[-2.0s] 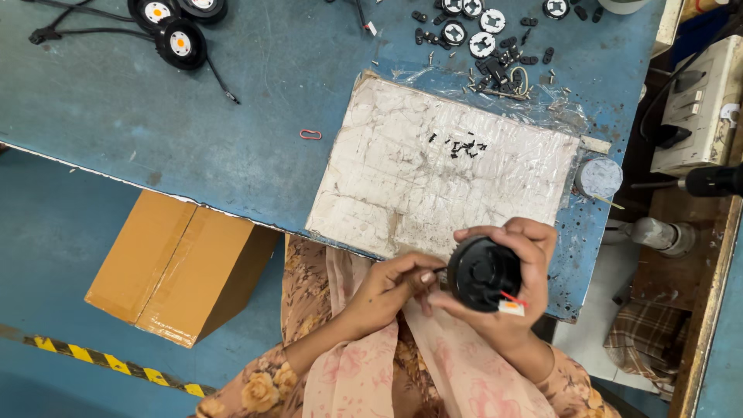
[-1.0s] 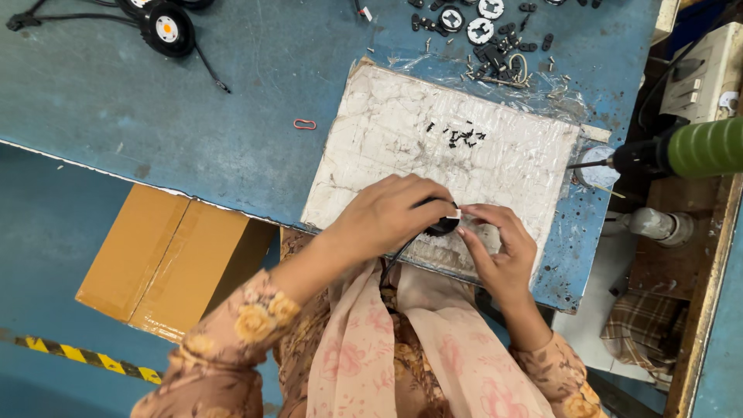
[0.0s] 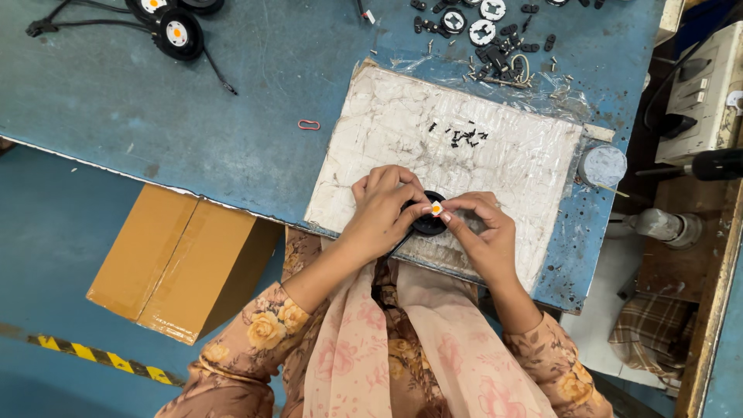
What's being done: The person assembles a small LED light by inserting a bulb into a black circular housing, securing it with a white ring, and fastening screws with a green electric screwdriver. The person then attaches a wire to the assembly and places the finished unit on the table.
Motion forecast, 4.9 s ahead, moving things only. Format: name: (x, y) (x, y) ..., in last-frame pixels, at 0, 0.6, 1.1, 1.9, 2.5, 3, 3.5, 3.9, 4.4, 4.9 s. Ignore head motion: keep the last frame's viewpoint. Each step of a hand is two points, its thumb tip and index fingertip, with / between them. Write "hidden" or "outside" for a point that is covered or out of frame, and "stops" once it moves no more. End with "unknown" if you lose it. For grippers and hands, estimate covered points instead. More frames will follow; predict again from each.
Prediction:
small square LED chip: (437, 209) (442, 219) (443, 218) (439, 216) (437, 218) (436, 216) (436, 220) (438, 234) stops
thin paste applicator stick: (618, 193) (618, 193) (618, 187) (605, 189) (631, 192) (623, 190) (636, 176) (510, 243) (458, 239) (457, 236)
left hand: (428, 210)/(423, 208) (429, 223)/(427, 215) (430, 221)/(429, 210) (429, 220)/(426, 210) (426, 220)/(424, 211) (424, 221)/(422, 211) (424, 221)/(422, 212) (426, 239)/(423, 230) stops
right hand: (445, 218)/(445, 208) (584, 207)/(598, 208) (627, 184)/(632, 181) (613, 188)/(616, 181) (656, 189)/(658, 186) (642, 192)/(646, 190) (650, 189)/(656, 182) (527, 243)/(526, 240) (482, 245)/(480, 240) (482, 240)/(478, 233)

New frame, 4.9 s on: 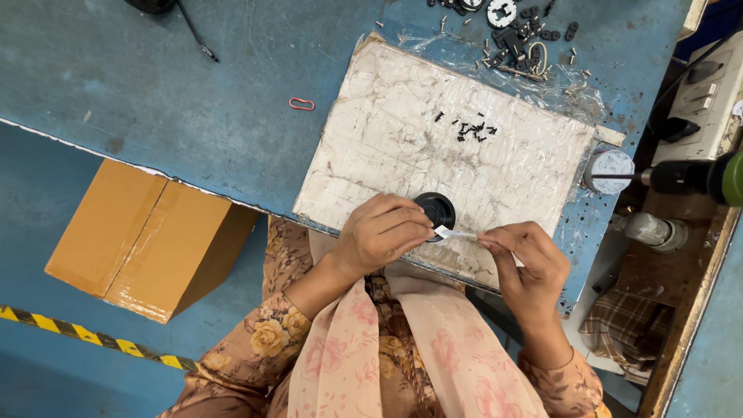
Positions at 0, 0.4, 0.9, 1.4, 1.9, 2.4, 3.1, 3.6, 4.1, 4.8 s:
black round lamp housing with cable: (433, 215) (433, 215) (432, 215) (432, 214) (436, 213) (430, 215) (429, 214) (434, 215) (437, 244) (431, 246)
small square LED chip: (442, 231) (442, 232) (441, 232) (441, 233) (442, 229) (439, 216) (432, 213) (437, 211) (441, 244) (433, 246)
thin paste applicator stick: (464, 235) (462, 236) (459, 240) (461, 245) (585, 240) hidden hidden (637, 205) stops
left hand: (428, 238)/(426, 230) (428, 237)/(423, 229) (428, 237)/(422, 229) (426, 238)/(423, 229) (428, 231)/(424, 227) (423, 220)/(426, 216) (422, 221)/(422, 216) (402, 249)/(400, 221) (404, 256)/(401, 253) (404, 259)/(402, 257)
right hand: (489, 238)/(486, 232) (482, 242)/(480, 236) (477, 250)/(475, 242) (485, 261)/(483, 252) (600, 231)/(601, 225) (619, 213)/(637, 200) (441, 230)/(444, 211) (419, 239)/(449, 204) (417, 275)/(460, 239) (413, 275)/(447, 241)

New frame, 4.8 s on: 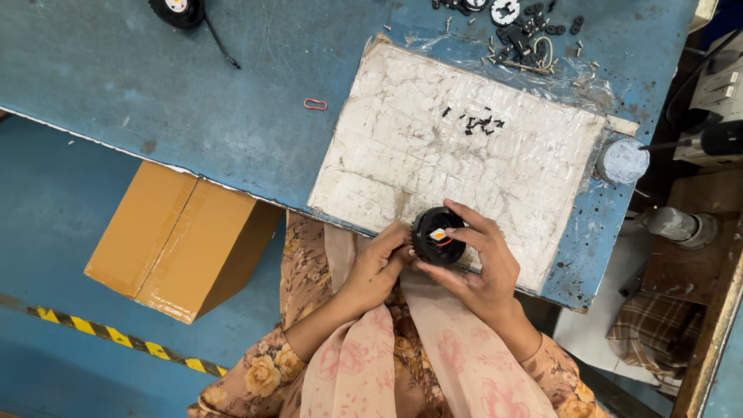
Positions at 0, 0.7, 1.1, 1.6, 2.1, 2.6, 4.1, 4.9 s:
black round lamp housing with cable: (439, 236) (440, 230) (444, 224) (441, 223) (437, 222) (439, 223) (448, 228) (430, 267)
small square LED chip: (439, 235) (442, 229) (446, 221) (443, 221) (440, 222) (441, 223) (450, 224) (429, 264)
left hand: (414, 250)/(412, 248) (420, 265)/(427, 240) (433, 253)/(437, 214) (428, 250)/(433, 213) (423, 248)/(431, 217) (423, 261)/(426, 225) (409, 245)/(411, 214) (400, 272)/(406, 267)
right hand: (420, 263)/(452, 229) (424, 255)/(452, 224) (430, 251)/(450, 214) (429, 250)/(444, 214) (427, 249)/(442, 214) (427, 248)/(447, 215) (430, 252)/(454, 216) (415, 291)/(440, 253)

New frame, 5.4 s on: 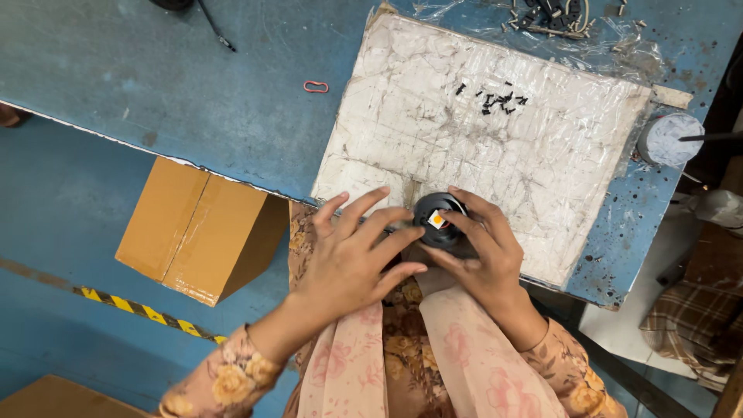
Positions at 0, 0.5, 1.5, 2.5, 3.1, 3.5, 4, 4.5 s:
black round lamp housing with cable: (439, 219) (449, 217) (455, 227) (458, 218) (448, 223) stops
left hand: (419, 269)/(415, 235) (425, 204)/(424, 205) (443, 229)/(431, 214) (417, 237)/(426, 220) (415, 228)/(428, 225) (412, 228)/(432, 224) (437, 218)/(440, 219) (440, 210)/(431, 211)
right hand: (425, 240)/(445, 210) (426, 244)/(447, 209) (431, 241)/(452, 212) (492, 224)/(480, 220) (462, 249)/(452, 232) (454, 247)/(454, 226) (444, 259)/(484, 179) (443, 248)/(480, 176)

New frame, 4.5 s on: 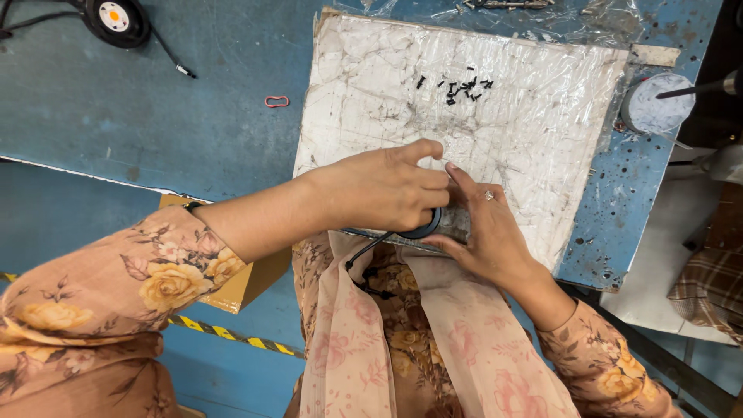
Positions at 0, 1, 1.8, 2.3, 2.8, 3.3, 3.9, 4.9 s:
white retaining ring with black rim: hidden hidden outside outside outside outside (366, 158) (414, 218)
left hand: (413, 207)/(405, 209) (408, 210)/(414, 214) (349, 154)/(380, 152) (343, 184)/(346, 169) outside outside (342, 167)/(343, 141) (402, 230)/(420, 207)
right hand: (429, 244)/(454, 166) (430, 238)/(447, 167) (465, 216)/(479, 193) (492, 191)/(480, 181) (480, 181)/(470, 192) (463, 192)/(465, 178) (470, 201)/(470, 190) (449, 212)/(454, 194)

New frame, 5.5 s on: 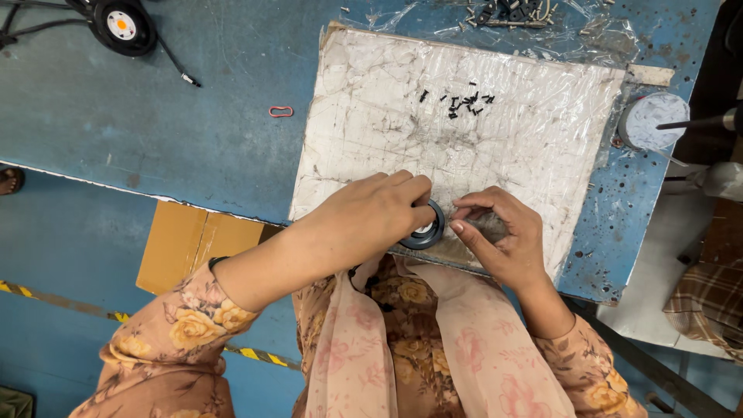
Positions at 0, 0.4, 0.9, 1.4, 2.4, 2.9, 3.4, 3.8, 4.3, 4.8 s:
left hand: (400, 232)/(412, 221) (406, 266)/(419, 221) (400, 263)/(412, 233) (388, 248)/(416, 237) (378, 261)/(415, 242) (382, 255)/(412, 244) (377, 261)/(411, 243) (381, 258)/(419, 236) (390, 254)/(412, 240) (384, 253)/(417, 240)
right hand: (456, 223)/(459, 204) (423, 268)/(429, 199) (424, 261)/(428, 198) (426, 260)/(428, 200) (424, 257)/(421, 223) (424, 260)/(420, 223) (424, 261)/(421, 226) (424, 260)/(417, 223) (420, 259)/(422, 222) (420, 260)/(434, 208)

